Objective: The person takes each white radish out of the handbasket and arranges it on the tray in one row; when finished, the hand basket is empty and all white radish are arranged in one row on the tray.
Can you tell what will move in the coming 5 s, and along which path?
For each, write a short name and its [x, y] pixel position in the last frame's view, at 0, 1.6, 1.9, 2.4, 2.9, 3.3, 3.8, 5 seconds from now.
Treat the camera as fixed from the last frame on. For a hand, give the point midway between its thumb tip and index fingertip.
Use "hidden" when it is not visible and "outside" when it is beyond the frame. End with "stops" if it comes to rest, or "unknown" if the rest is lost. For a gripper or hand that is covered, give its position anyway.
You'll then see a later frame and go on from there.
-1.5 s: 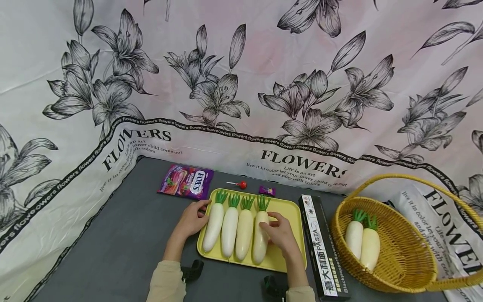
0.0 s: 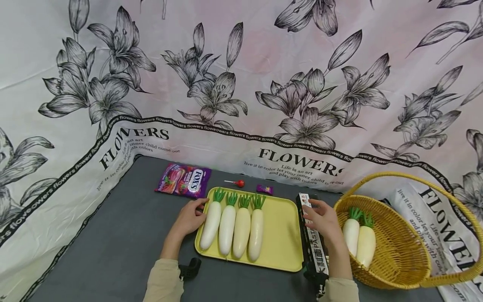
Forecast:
cream-white radish with green leaves: [366, 246] [366, 246] [366, 246] [364, 245] [369, 239] [366, 234] [354, 229] [301, 225]

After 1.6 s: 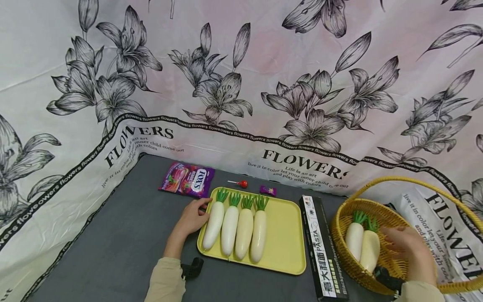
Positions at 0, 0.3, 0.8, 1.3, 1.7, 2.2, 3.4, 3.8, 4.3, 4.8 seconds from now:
cream-white radish with green leaves: [370, 250] [370, 250] [370, 250] [374, 244] [371, 238] [359, 233] [305, 228] [289, 232] [277, 237] [274, 237]

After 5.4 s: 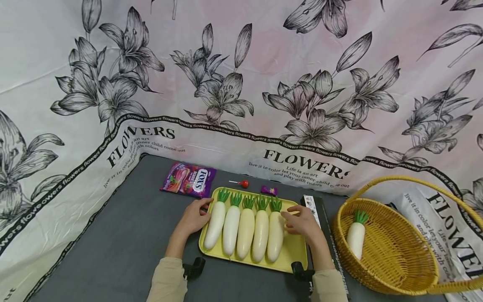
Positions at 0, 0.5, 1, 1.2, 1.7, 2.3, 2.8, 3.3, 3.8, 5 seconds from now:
right hand: [288, 210] [307, 201] [339, 197] [352, 197] [371, 209] [364, 227] [359, 230] [360, 229] [368, 221] [362, 216]

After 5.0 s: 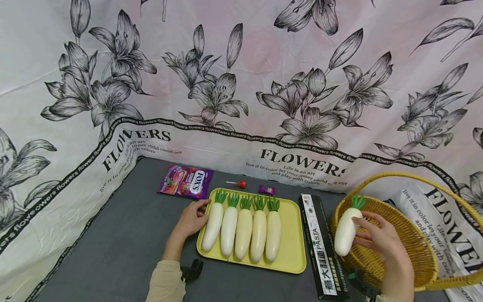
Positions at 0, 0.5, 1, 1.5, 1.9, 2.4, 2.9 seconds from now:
white radish with green leaves: [346, 232] [342, 233] [333, 234] [324, 234] [310, 232] [294, 234] [289, 237]
right hand: [360, 214] [353, 215] [345, 217] [337, 214] [320, 212] [301, 213] [296, 217]

